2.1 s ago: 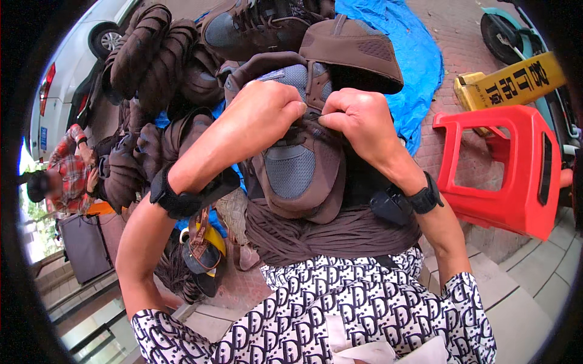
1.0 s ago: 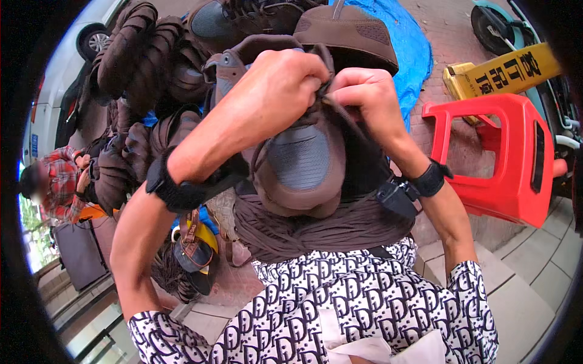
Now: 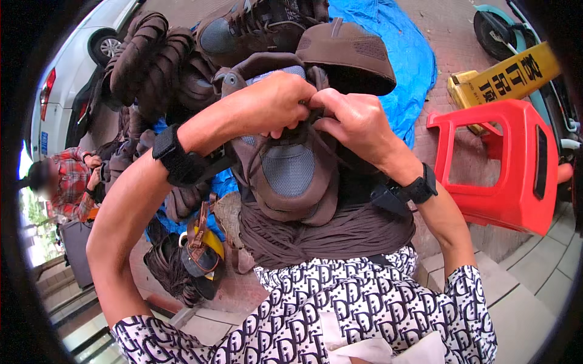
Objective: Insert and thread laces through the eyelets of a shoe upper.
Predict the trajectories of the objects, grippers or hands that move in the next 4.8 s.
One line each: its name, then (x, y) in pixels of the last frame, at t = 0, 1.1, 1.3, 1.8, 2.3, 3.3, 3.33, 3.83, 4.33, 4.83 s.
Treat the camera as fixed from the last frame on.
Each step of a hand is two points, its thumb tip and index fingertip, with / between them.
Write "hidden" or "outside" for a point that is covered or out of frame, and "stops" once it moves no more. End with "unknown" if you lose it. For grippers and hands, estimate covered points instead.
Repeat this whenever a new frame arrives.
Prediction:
brown and grey mesh shoe upper: (287, 136) (279, 151) (272, 146) (253, 151) (272, 137) (266, 148) (266, 148) (267, 147) (263, 149) (275, 149)
dark brown shoelace: (299, 130) (274, 140) (278, 122) (268, 137) (282, 128) (266, 140) (266, 140) (269, 140) (264, 144) (278, 145)
left hand: (301, 113)/(310, 114) (238, 138)/(251, 137) (205, 110)/(220, 106) (86, 164)/(85, 153) (74, 198)/(74, 193) (235, 148)/(238, 133) (238, 148)/(243, 132) (245, 155)/(244, 158) (228, 164)/(233, 152) (181, 139)/(188, 132)
right hand: (322, 119)/(319, 103) (260, 128)/(260, 116) (308, 96)/(305, 93) (493, 52)/(486, 46) (476, 60)/(471, 62) (421, 59)/(411, 63) (417, 63)/(407, 67) (388, 96)/(383, 102) (444, 67)/(435, 69) (456, 82)/(450, 84)

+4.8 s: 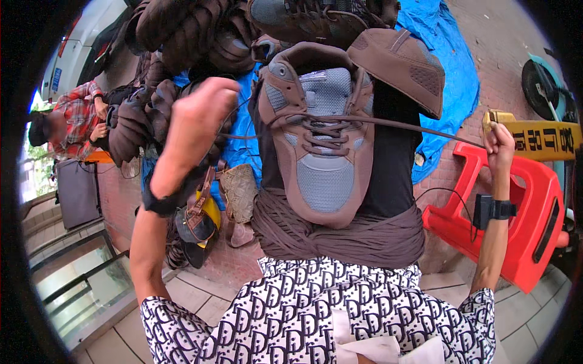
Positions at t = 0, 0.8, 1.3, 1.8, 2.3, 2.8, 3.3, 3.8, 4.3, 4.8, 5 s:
left hand: (226, 93)/(235, 87) (250, 98)/(262, 84) (312, 128)/(311, 122) (286, 124)/(290, 113) (289, 131)/(300, 118) (292, 116)/(300, 105) (74, 112)/(82, 99) (111, 67)/(117, 58) (100, 87)/(104, 86) (286, 117)/(298, 105) (298, 119)/(312, 105)
right hand: (497, 123)/(490, 123) (500, 102)/(492, 96) (373, 126)/(368, 116) (380, 129)/(377, 113) (388, 124)/(385, 112) (407, 129)/(407, 122) (402, 129)/(404, 121) (528, 108)/(522, 98) (520, 101)/(514, 94) (438, 114)/(432, 101) (388, 110)/(373, 87)

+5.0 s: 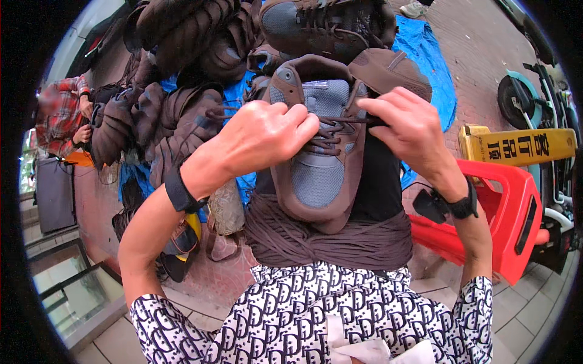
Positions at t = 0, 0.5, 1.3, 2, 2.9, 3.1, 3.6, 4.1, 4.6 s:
brown and grey mesh shoe upper: (319, 136) (320, 137) (317, 136) (321, 137) (322, 137) (321, 137) (314, 138) (297, 136) (297, 135)
dark brown shoelace: (326, 132) (323, 134) (320, 133) (327, 131) (324, 136) (318, 137) (308, 143) (301, 131) (302, 131)
left hand: (293, 131)/(308, 117) (292, 140)/(296, 128) (161, 61)/(175, 51) (99, 72)/(104, 64) (291, 114)/(292, 106) (289, 109)/(289, 102) (290, 128)/(303, 101) (275, 105)/(265, 105) (312, 68)/(313, 73)
right hand: (379, 125)/(367, 103) (366, 128)/(364, 116) (424, 144)/(428, 143) (529, 121)/(527, 111) (341, 127)/(334, 116) (331, 140)/(324, 128) (320, 155)/(313, 149) (357, 145)/(351, 139) (367, 135)/(361, 131)

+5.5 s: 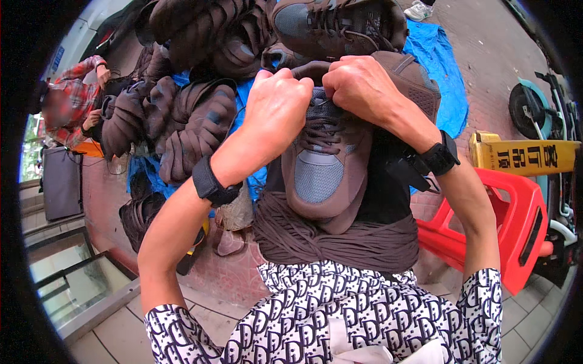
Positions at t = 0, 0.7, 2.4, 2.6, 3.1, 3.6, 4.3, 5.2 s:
left hand: (304, 98)/(303, 95) (298, 102)/(303, 100) (295, 111)/(294, 107) (294, 112)/(295, 103) (308, 100)/(308, 94) (313, 96)/(315, 85) (320, 95)/(328, 79) (331, 91)/(333, 81)
right hand: (340, 89)/(335, 88) (328, 85)/(329, 87) (327, 82)/(325, 85) (327, 80)/(322, 81) (337, 84)/(331, 77) (337, 87)/(330, 77) (349, 87)/(348, 79) (348, 93)/(352, 98)

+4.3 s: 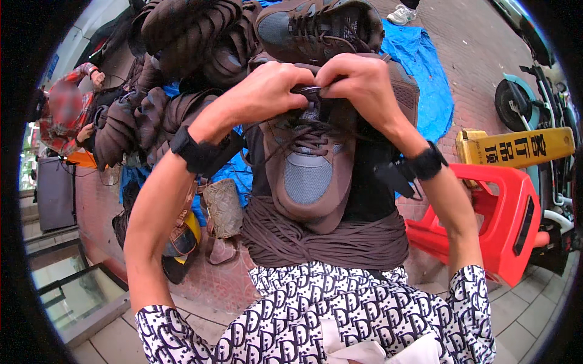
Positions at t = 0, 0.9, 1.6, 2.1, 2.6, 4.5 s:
dark brown shoelace: (308, 136) (312, 136) (323, 134) (314, 134) (321, 133) (315, 135)
left hand: (302, 102)/(310, 86) (313, 98)/(315, 88) (331, 93)/(324, 89) (327, 101)/(332, 93) (329, 104)/(336, 99) (321, 73)/(317, 64)
right hand: (329, 93)/(328, 86) (329, 99)/(332, 103) (354, 129)/(353, 124) (344, 127)/(355, 128) (340, 121)/(353, 124) (373, 98)/(365, 100)

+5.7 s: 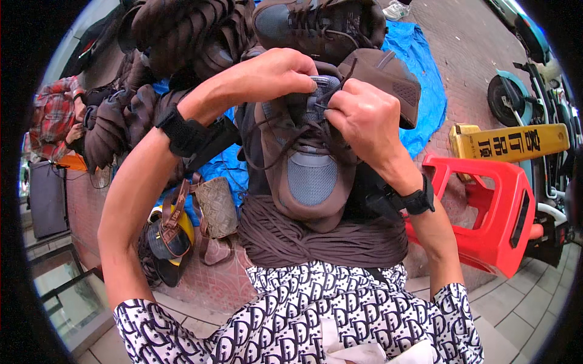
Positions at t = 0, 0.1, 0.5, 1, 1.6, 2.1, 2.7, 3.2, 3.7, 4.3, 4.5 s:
brown and grey mesh shoe upper: (308, 136) (308, 138) (308, 140) (308, 139) (308, 137) (307, 137) (306, 141) (315, 140) (312, 138) (300, 140) (297, 144)
dark brown shoelace: (308, 136) (308, 136) (308, 136) (309, 135) (309, 133) (307, 135) (307, 136) (321, 136) (316, 131) (305, 127) (301, 132)
left hand: (310, 87)/(307, 87) (308, 90)/(309, 87) (297, 101)/(311, 81) (298, 101)/(309, 87) (295, 99)/(315, 86) (303, 93)/(320, 83) (317, 80)/(329, 86) (318, 98)/(325, 76) (292, 70)/(298, 69) (100, 86)/(113, 72) (77, 111)/(85, 101)
right hand: (333, 108)/(343, 111) (334, 107)/(343, 110) (334, 105)/(339, 108) (328, 108)/(333, 106) (317, 112)/(324, 110) (322, 109)/(321, 96) (317, 101)/(314, 98) (303, 58)/(300, 42) (344, 120)/(341, 104) (472, 117)/(473, 114) (497, 128)/(497, 126)

